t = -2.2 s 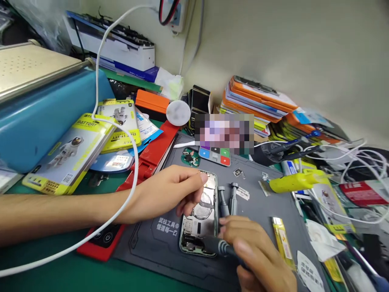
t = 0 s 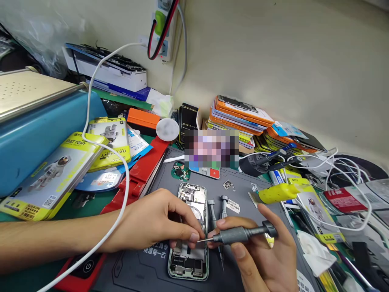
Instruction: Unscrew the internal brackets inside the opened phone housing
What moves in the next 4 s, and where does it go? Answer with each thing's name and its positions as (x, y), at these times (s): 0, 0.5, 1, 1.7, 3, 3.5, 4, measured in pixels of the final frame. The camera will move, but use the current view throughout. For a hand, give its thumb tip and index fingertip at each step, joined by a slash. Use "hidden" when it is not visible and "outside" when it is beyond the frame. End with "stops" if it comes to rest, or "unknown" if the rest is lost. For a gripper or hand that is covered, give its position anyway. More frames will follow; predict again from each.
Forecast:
gray precision screwdriver: (244, 231) (240, 228) (236, 224) (235, 221) (228, 220) stops

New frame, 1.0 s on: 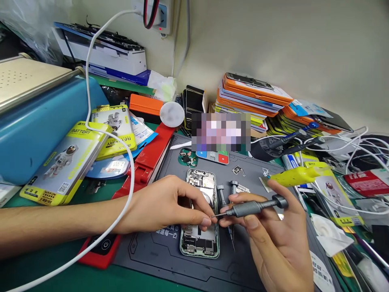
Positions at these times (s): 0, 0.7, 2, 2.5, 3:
gray precision screwdriver: (250, 208) (249, 206) (241, 204) stops
right hand: (253, 208)/(268, 182) (250, 204)/(261, 179) (248, 201)/(250, 175) (243, 200)/(244, 173) (243, 201)/(247, 173)

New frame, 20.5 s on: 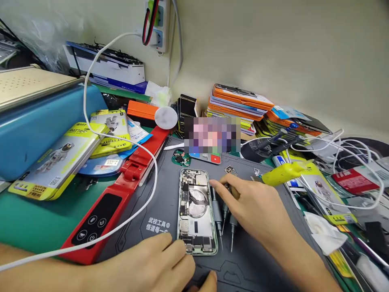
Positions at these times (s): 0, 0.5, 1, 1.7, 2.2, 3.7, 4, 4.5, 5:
gray precision screwdriver: (217, 213) (221, 210) (225, 191) (226, 195) (227, 209) (193, 236) (206, 224) (219, 214) (207, 218)
left hand: (190, 275)/(207, 273) (191, 283)/(214, 276) (190, 280)/(212, 274) (184, 198)/(176, 209) (177, 188)/(169, 199) (176, 232)/(174, 232) (181, 232)/(182, 230) (192, 199)/(182, 207) (193, 219)/(158, 215)
right hand: (212, 181)/(223, 191) (216, 184)/(225, 200) (226, 182)/(221, 182) (225, 193)/(227, 168) (219, 203)/(227, 177) (200, 243)/(197, 214) (202, 230)/(214, 199) (213, 220)/(232, 185) (203, 225)/(204, 194)

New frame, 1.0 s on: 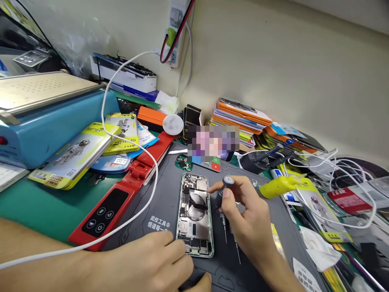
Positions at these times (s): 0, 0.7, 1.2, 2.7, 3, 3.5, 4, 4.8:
gray precision screwdriver: (222, 195) (224, 197) (224, 209) (193, 230) (204, 222) (216, 213) (206, 217) (206, 225)
left hand: (185, 279)/(206, 274) (185, 199)/(176, 208) (178, 190)/(169, 200) (175, 230)/(173, 230) (180, 230)/(181, 229) (192, 200)/(182, 206) (192, 217)/(160, 211) (193, 206)/(166, 205)
right hand: (224, 187)/(220, 187) (223, 197)/(226, 173) (217, 205)/(226, 180) (198, 240)/(199, 208) (199, 229)/(213, 198) (211, 221)/(230, 187) (201, 225)/(204, 194) (195, 233)/(209, 204)

